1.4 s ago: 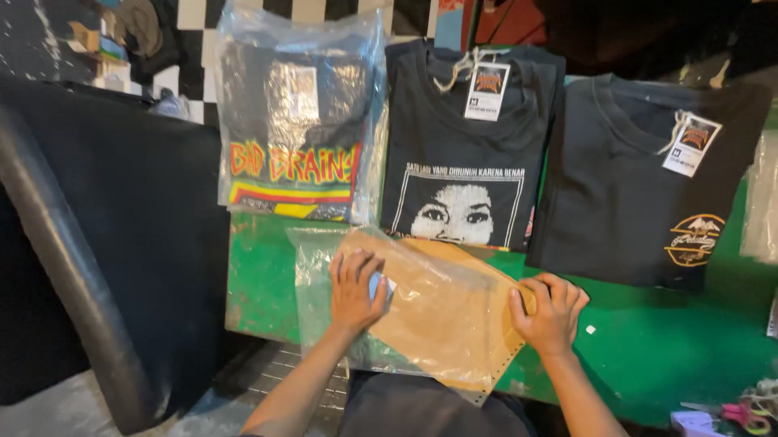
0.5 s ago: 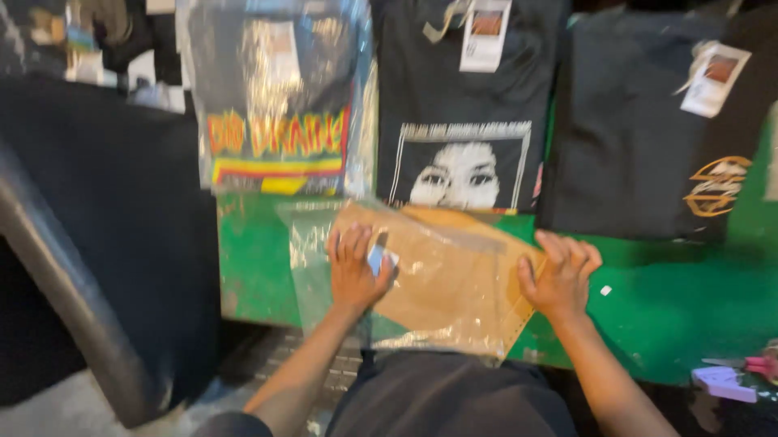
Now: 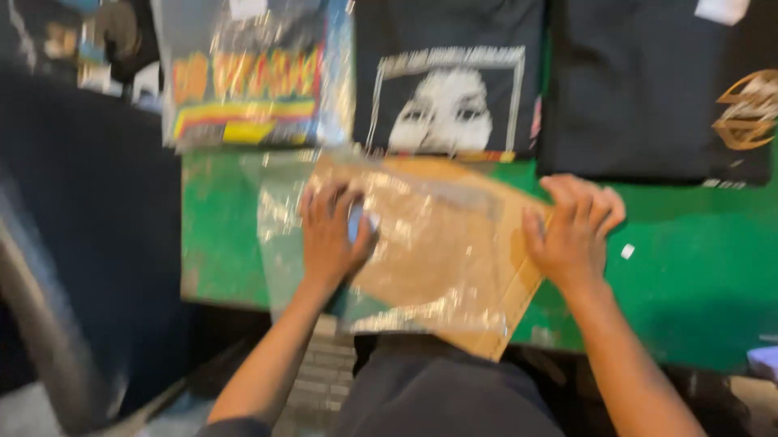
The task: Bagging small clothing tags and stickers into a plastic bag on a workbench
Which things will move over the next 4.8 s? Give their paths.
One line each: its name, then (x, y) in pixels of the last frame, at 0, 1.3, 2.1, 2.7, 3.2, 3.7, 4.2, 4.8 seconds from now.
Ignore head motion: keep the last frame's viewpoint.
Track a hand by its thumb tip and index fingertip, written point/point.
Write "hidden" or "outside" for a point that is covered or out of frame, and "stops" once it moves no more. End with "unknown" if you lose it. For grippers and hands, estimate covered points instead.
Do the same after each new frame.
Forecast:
clear plastic bag: (387, 245) (387, 245) (387, 245) (406, 276) (401, 272) (401, 265) (397, 256) (396, 259)
black and white clothing tag: (361, 225) (359, 216) (358, 222) (384, 257) (381, 264) (380, 263) stops
left hand: (367, 216)/(359, 191) (361, 210)/(355, 185) (367, 212)/(356, 191) (386, 247)/(380, 237) (385, 264)/(378, 241) (380, 263)/(378, 239) stops
right hand: (529, 212)/(543, 181) (541, 201)/(538, 188) (509, 240)/(514, 211) (461, 273)/(455, 247) (464, 238)/(467, 202) (508, 208)/(512, 185) (498, 183)/(508, 175) (524, 183)/(522, 178)

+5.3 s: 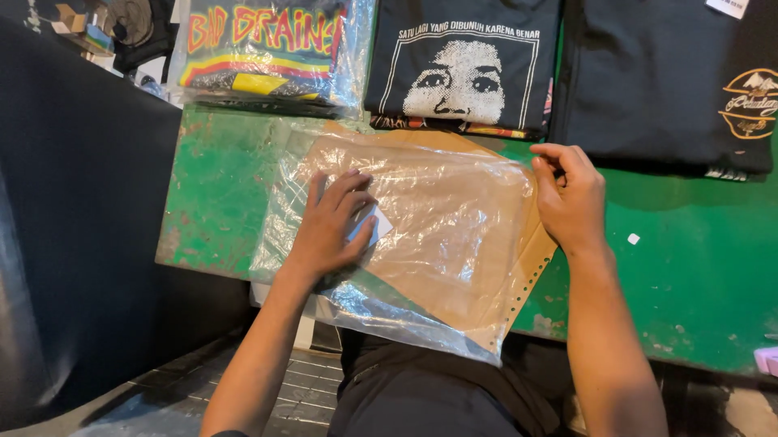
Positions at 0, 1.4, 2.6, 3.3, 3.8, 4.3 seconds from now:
black and white clothing tag: (373, 226) (370, 247) (506, 224) (501, 211) (611, 166) (610, 218)
left hand: (373, 218)/(372, 202) (356, 240)/(360, 220) (495, 224)/(518, 183) (494, 186)/(512, 165) (497, 192)/(507, 173) (556, 229)/(563, 202)
right hand: (537, 161)/(533, 150) (506, 176)/(509, 154) (531, 156)/(529, 152) (548, 155)/(542, 150) (621, 182)/(622, 172) (624, 241)/(657, 209)

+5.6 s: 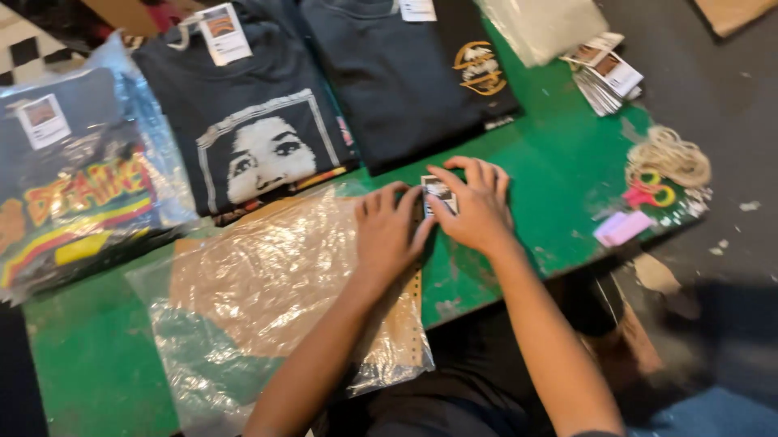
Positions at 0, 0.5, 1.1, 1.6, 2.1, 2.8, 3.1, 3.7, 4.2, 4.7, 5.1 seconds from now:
black and white clothing tag: (439, 197) (439, 198) (435, 198) (436, 216) (409, 203) (331, 161) (321, 165) stops
pink hole punch: (621, 228) (621, 228) (621, 228) (619, 228) (481, 225) (434, 143) (395, 131) (389, 139) (387, 141) (380, 143) (379, 142)
left hand: (434, 221)/(419, 189) (436, 220)/(417, 187) (411, 199)/(407, 195) (412, 208)/(416, 199) (388, 194)/(395, 181) (324, 168)/(314, 148) (323, 167)/(307, 147) (313, 165)/(299, 147) (312, 167)/(299, 145) (315, 166)/(303, 146) (318, 164)/(306, 145)
right hand: (431, 202)/(432, 172) (435, 198)/(432, 175) (458, 170)/(454, 176) (605, 215)/(624, 205) (480, 229)/(491, 201) (414, 156)/(429, 140) (375, 139)/(380, 104) (373, 149)/(378, 109) (370, 150)/(375, 112) (362, 156)/(366, 113) (361, 155)/(366, 113)

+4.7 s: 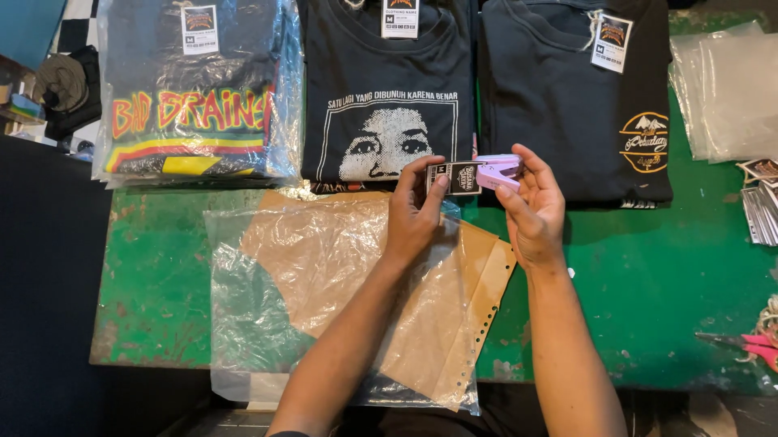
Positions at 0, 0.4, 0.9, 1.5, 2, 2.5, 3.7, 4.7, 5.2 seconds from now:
black and white clothing tag: (455, 178) (455, 179) (452, 182) (453, 177) (453, 178) (447, 179) (408, 213) (425, 236) (414, 224)
pink hole punch: (498, 172) (498, 171) (492, 176) (495, 179) (494, 178) (492, 190) (484, 191) (481, 199) (478, 208)
left hand: (443, 180)/(441, 156) (448, 180)/(446, 157) (447, 180)/(447, 151) (439, 180)/(442, 166) (440, 181)/(444, 168) (441, 180)/(441, 177) (408, 186)/(409, 186) (434, 182)/(452, 173) (417, 171)/(433, 166)
right hand: (495, 189)/(516, 146) (495, 188)/(516, 146) (482, 197)/(503, 149) (481, 203)/(511, 158) (480, 201)/(514, 161) (474, 211)/(508, 177) (463, 210)/(510, 192) (486, 210)/(496, 179) (488, 204)/(482, 202)

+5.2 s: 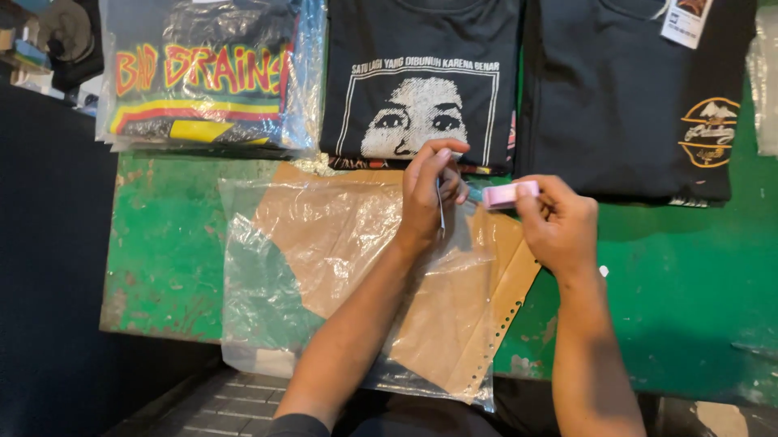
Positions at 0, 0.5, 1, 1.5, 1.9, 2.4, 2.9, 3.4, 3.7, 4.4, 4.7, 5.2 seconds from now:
black and white clothing tag: (440, 209) (459, 209) (480, 210) (484, 218) (484, 236) stops
pink hole punch: (508, 194) (577, 178) (557, 177) (533, 173) (523, 177) (526, 180) (535, 176) (537, 168) (536, 167) (536, 175) (543, 170) (556, 158)
clear chip tray of the hole punch: hidden (553, 182) (541, 183) hidden hidden hidden hidden (519, 184) (519, 182) (526, 191) stops
left hand: (448, 151)/(466, 145) (510, 189)/(511, 170) (518, 199)/(515, 169) (509, 190)/(513, 152) (509, 194)/(516, 179) (511, 195)/(521, 185) (513, 197)/(520, 188) (507, 195)/(494, 211) (505, 194)/(491, 209) (514, 181)/(534, 188) (515, 188)/(532, 202) (510, 185)/(527, 200)
right hand: (522, 191)/(516, 189) (600, 161)/(571, 167) (582, 161)/(557, 167) (565, 166)/(543, 167) (555, 172)/(543, 182) (560, 163)/(540, 184) (573, 150)/(546, 167) (570, 140)/(545, 169) (569, 141)/(540, 168) (572, 151)/(551, 180) (585, 147)/(547, 169) (597, 143)/(556, 147)

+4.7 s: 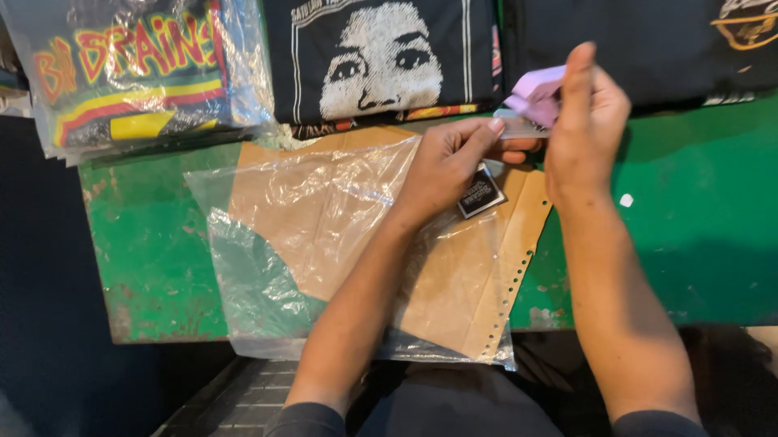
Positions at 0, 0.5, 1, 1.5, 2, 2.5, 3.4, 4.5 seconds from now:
black and white clothing tag: (478, 191) (476, 192) (476, 192) (472, 194) (467, 199) (471, 202) (483, 208) (494, 212)
pink hole punch: (537, 95) (552, 76) (569, 67) (602, 82) (589, 178) (600, 182) stops
clear chip tray of the hole punch: (519, 126) (518, 120) (518, 116) (511, 112) (515, 116) (523, 126) (725, 193) (769, 260)
left hand: (503, 124)/(528, 138) (498, 122)/(522, 135) (497, 122)/(519, 128) (489, 118)/(507, 127) (490, 124)/(510, 130) (501, 128)/(513, 127) (509, 150)/(527, 152) (517, 153)/(529, 159)
right hand: (585, 53)/(542, 93) (601, 45)/(551, 61) (616, 42)/(570, 52) (659, 61)/(612, 65) (608, 177)/(611, 182) (557, 157)/(578, 121) (725, 227)/outside outside

